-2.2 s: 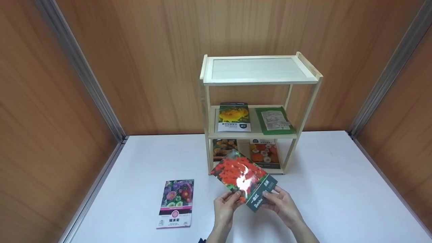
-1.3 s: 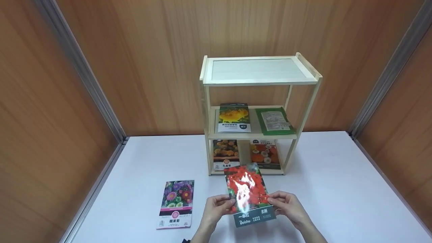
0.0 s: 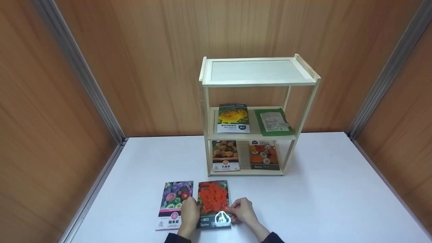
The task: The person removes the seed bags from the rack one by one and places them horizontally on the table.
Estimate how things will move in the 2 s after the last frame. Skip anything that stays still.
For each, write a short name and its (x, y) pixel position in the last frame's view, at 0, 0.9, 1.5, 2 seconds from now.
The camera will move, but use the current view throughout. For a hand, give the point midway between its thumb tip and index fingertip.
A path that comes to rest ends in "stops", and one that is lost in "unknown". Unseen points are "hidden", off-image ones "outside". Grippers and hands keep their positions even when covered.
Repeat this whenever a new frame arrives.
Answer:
left hand: (196, 207) (196, 202) (213, 176) (222, 139)
right hand: (225, 210) (225, 210) (232, 184) (243, 138)

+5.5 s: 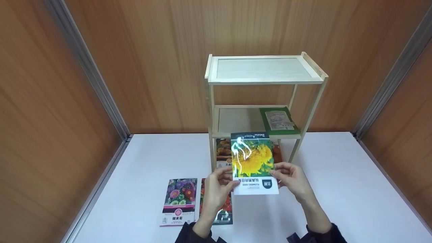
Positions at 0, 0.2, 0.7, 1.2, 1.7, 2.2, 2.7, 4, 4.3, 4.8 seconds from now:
yellow sunflower seed packet: (253, 163) (253, 170) (250, 183) (251, 180) (247, 179) (253, 187) (252, 200) (237, 180) (241, 185) (252, 201)
left hand: (232, 176) (232, 183) (230, 194) (232, 191) (240, 197) (239, 199) (233, 207) (237, 194) (233, 198) (237, 209)
right hand: (268, 170) (267, 178) (263, 191) (262, 190) (257, 191) (262, 190) (278, 193) (258, 195) (265, 190) (270, 196)

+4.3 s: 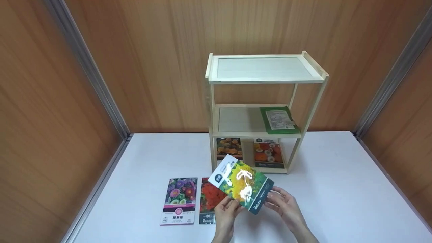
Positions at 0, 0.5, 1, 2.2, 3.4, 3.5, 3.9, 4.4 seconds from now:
yellow sunflower seed packet: (241, 184) (252, 200) stops
left hand: (234, 197) (238, 208) (236, 204) (234, 204) (236, 201) (238, 199) (243, 178) (257, 141)
right hand: (266, 189) (271, 195) (271, 201) (267, 204) (270, 199) (271, 197) (274, 180) (281, 138)

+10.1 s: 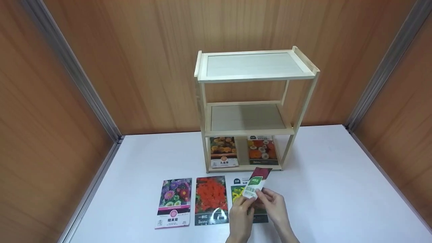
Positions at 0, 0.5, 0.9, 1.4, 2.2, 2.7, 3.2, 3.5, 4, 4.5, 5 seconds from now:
green impatiens seed packet: (254, 188) (255, 190) (255, 192) (257, 197) (281, 200) (283, 197) stops
left hand: (251, 202) (256, 209) (238, 198) (236, 201) (265, 212) (267, 204) unknown
right hand: (254, 189) (258, 193) (261, 194) (264, 198) (290, 201) (293, 196) (293, 199) (293, 196) (272, 185) (244, 168) (235, 160)

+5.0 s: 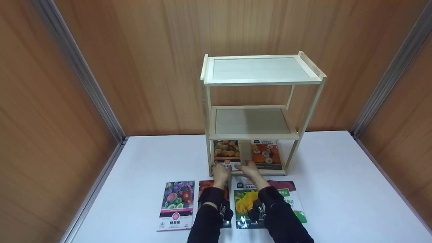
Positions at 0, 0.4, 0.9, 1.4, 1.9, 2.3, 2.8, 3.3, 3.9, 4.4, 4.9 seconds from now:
orange marigold seed packet: (227, 155) (227, 156) (229, 163) (237, 173) (246, 177) (262, 194) (287, 203) (309, 201) (323, 202) stops
left hand: (220, 164) (224, 166) (224, 170) (221, 179) (231, 186) (248, 205) (273, 215) (295, 216) (311, 216) (311, 217) unknown
right hand: (238, 163) (237, 163) (243, 167) (249, 178) (260, 186) (278, 204) (305, 215) (329, 212) (342, 213) (342, 216) (337, 206)

